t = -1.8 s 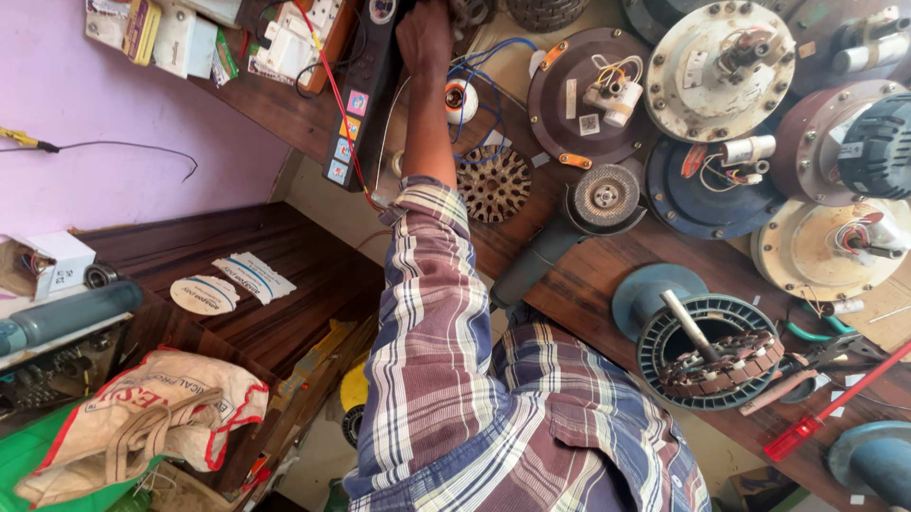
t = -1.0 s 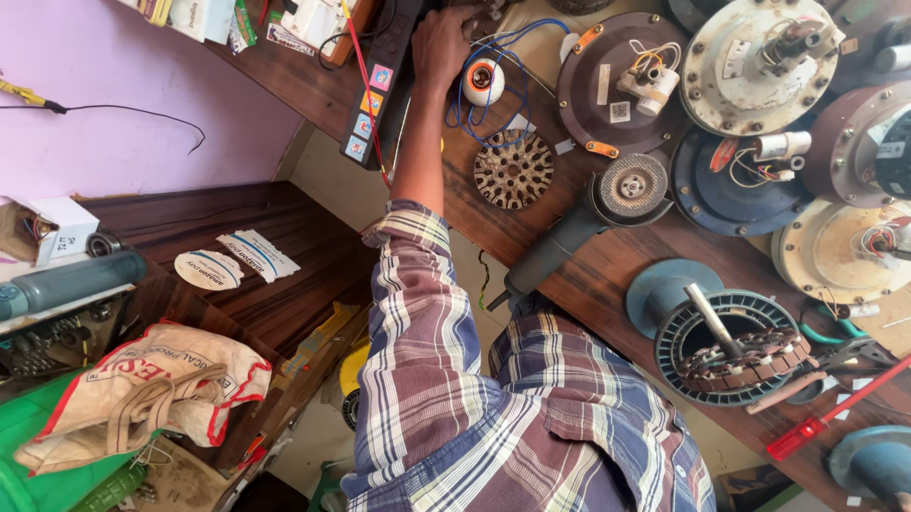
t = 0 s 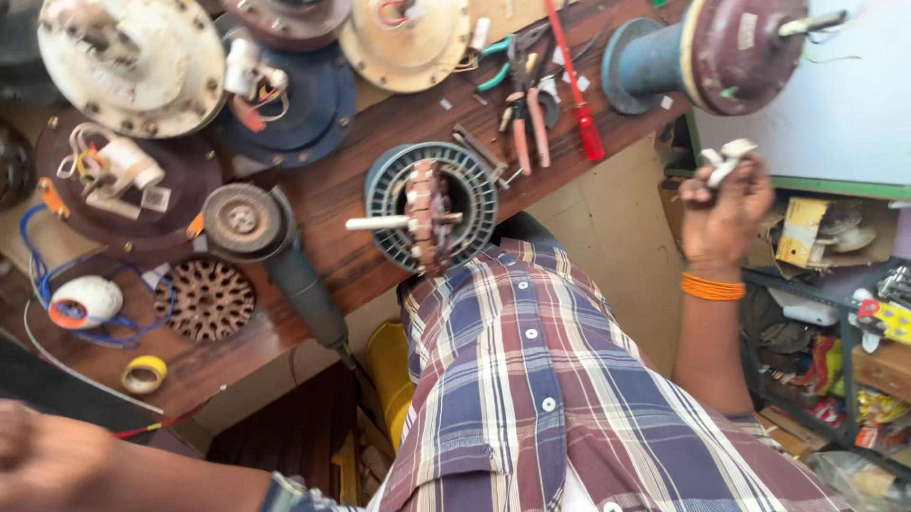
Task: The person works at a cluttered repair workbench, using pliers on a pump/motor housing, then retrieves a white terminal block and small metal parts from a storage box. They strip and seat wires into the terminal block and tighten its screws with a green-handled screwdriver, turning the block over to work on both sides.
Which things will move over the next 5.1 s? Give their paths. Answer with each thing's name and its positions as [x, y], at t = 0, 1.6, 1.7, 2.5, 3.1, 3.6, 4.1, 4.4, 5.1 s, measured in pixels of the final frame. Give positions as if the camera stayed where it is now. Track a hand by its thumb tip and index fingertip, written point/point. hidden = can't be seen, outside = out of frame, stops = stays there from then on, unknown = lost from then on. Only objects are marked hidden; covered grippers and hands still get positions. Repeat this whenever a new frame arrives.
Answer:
white terminal block with ring clamp: [726, 161] hidden [688, 51] [670, 78] [634, 107] [599, 132] [562, 159] [579, 186] [612, 173]
left hand: [62, 394]/[60, 392] [615, 91]/[616, 95] [611, 84]/[610, 87] [624, 90]/[619, 79] [637, 88]/[622, 77] [619, 92]/[620, 78] [552, 149]/[543, 144] [574, 180]/[561, 173] [621, 177]/[581, 155]
right hand: [758, 169]/[739, 161] outside/[687, 9] [684, 39]/[675, 49] [662, 65]/[655, 57] [643, 80]/[625, 83] [636, 91]/[628, 96] [623, 108]/[622, 106] [599, 135]/[603, 130] [588, 101]/[588, 97]

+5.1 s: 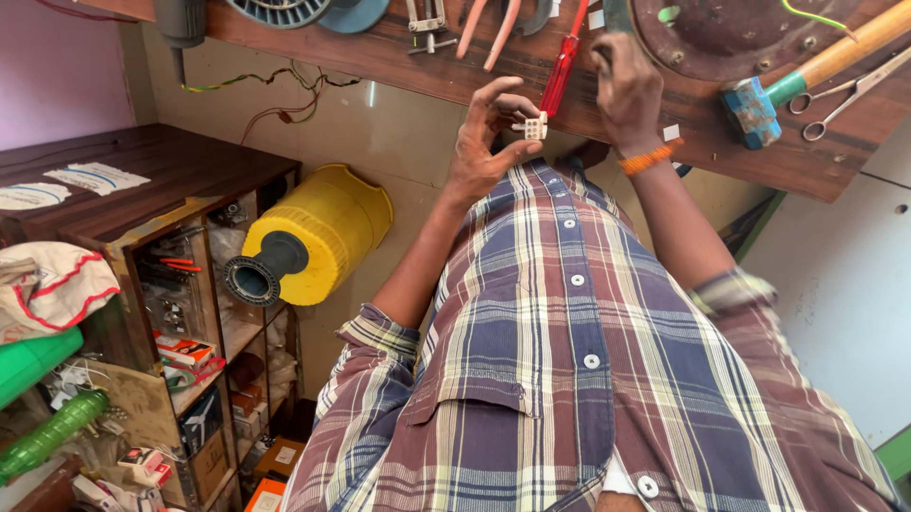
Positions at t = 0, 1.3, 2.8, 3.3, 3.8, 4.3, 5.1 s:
white terminal block with ring clamp: [532, 128] [586, 146] [521, 106] [539, 118] [559, 132] [567, 144] [581, 150]
left hand: [540, 145]/[514, 77] [585, 163]/[590, 116] [532, 124]/[526, 80] [556, 129]/[538, 99] [559, 136]/[566, 99] [567, 155]/[572, 117] [585, 165]/[593, 127]
right hand: [595, 55]/[596, 48] [606, 160]/[613, 151] [658, 143]/[654, 132] [661, 116]/[660, 118] [611, 140]/[610, 142] [599, 151]/[600, 143] [596, 143]/[607, 143]

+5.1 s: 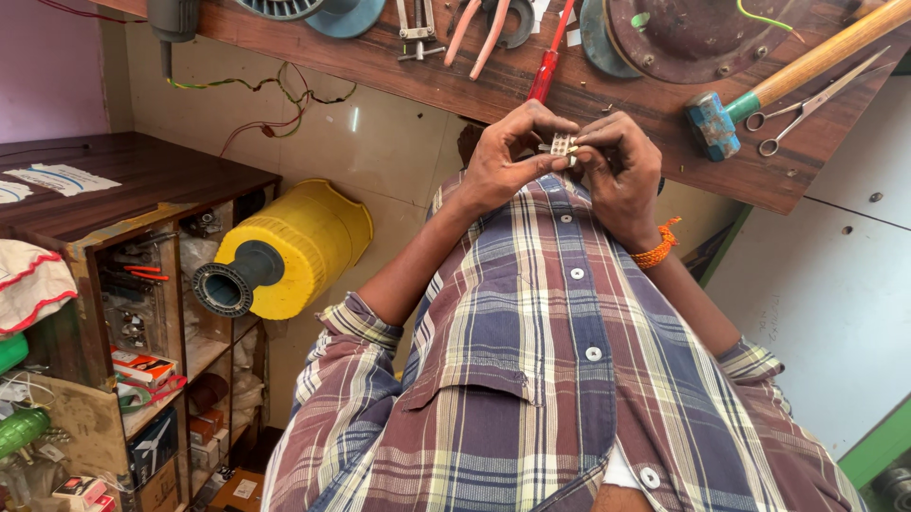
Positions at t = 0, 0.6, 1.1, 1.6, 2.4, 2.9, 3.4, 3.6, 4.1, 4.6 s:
white terminal block with ring clamp: [562, 148] [514, 111] [532, 130] hidden hidden [598, 83] stops
white plastic terminal block: hidden hidden hidden hidden hidden hidden hidden hidden [489, 145] [580, 250]
left hand: [566, 164]/[573, 129] [520, 118]/[515, 85] [530, 111]/[524, 104] [574, 92]/[555, 105] [480, 175]/[480, 171] [486, 121]/[477, 120] [507, 114]/[499, 82] [513, 110]/[504, 90] [490, 158]/[488, 150] [565, 264]/[574, 258]
right hand: [576, 143]/[586, 144] [602, 134]/[600, 128] [687, 156]/[675, 169] [655, 207]/[646, 219] [535, 272]/[526, 275] [478, 268]/[470, 268] [466, 290]/[459, 288] [464, 290]/[458, 288] [483, 279]/[480, 276] [597, 317]/[593, 311]

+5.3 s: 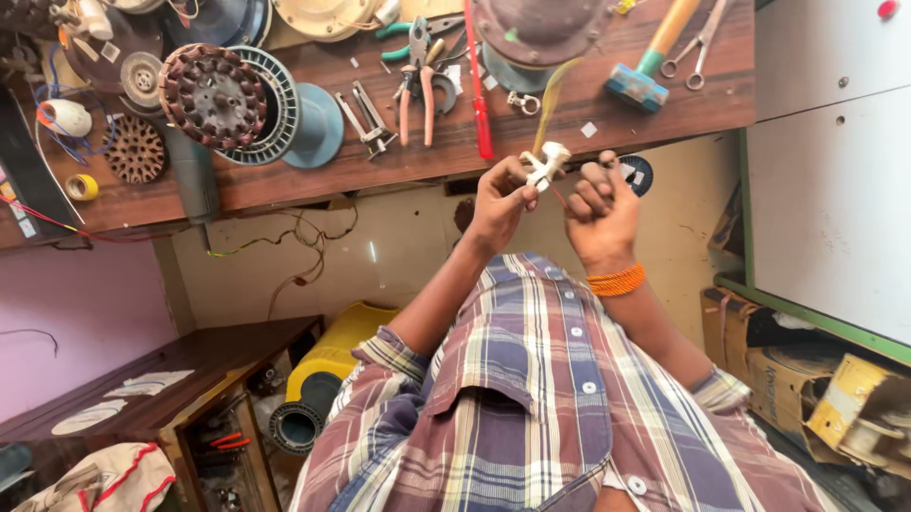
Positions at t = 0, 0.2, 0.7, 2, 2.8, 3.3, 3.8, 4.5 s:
white plastic terminal block: [548, 164] [574, 174] [459, 76] [449, 155] [414, 158] [437, 141] [450, 145] [496, 100]
short yellow wire: [549, 100] [593, 115] [587, 116] hidden [630, 27] stops
green-handled screwdriver: hidden hidden hidden hidden hidden [570, 4] outside outside
left hand: [539, 197]/[530, 197] [544, 196]/[547, 190] [479, 104]/[465, 80] [466, 180]/[458, 146] [423, 171]/[408, 138] [449, 155]/[425, 132] [472, 151]/[452, 132] [512, 112]/[492, 70]
right hand: [618, 161]/[609, 163] [637, 159]/[633, 166] [732, 48]/[722, 74] [651, 34]/[647, 19] [693, 35]/[689, 33] [676, 45]/[670, 48] outside outside

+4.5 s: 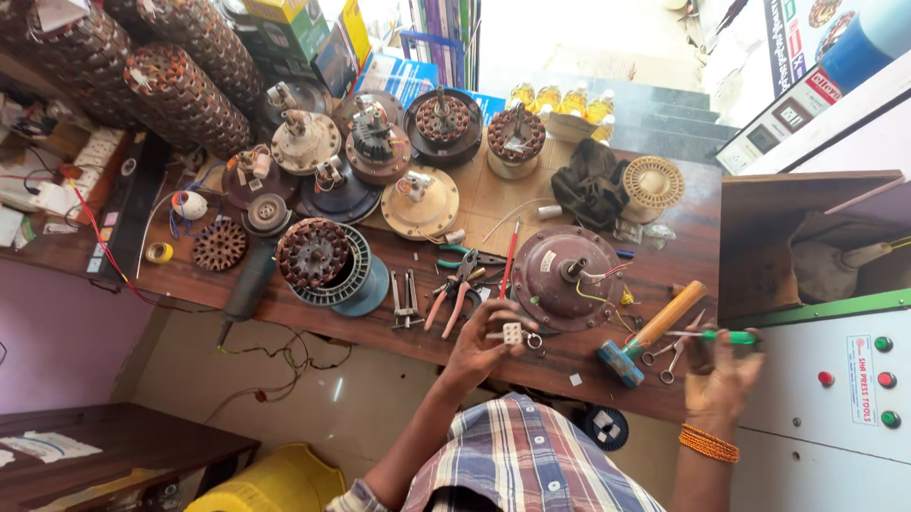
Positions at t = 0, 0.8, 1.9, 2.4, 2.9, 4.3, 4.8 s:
green-handled screwdriver: [719, 336] [617, 350] [571, 320] [542, 329] [547, 320] [568, 315] [571, 317]
left hand: [519, 348]/[514, 313] [536, 350]/[538, 316] [536, 344]/[532, 315] [527, 336]/[522, 309] [521, 337]/[514, 310] [531, 338]/[525, 309] [531, 337]/[527, 309]
right hand: [722, 332]/[748, 327] [603, 351]/[682, 332] [545, 327]/[579, 299] [533, 333]/[550, 310] [532, 328]/[558, 302] [557, 304]/[586, 301] [561, 308]/[590, 307]

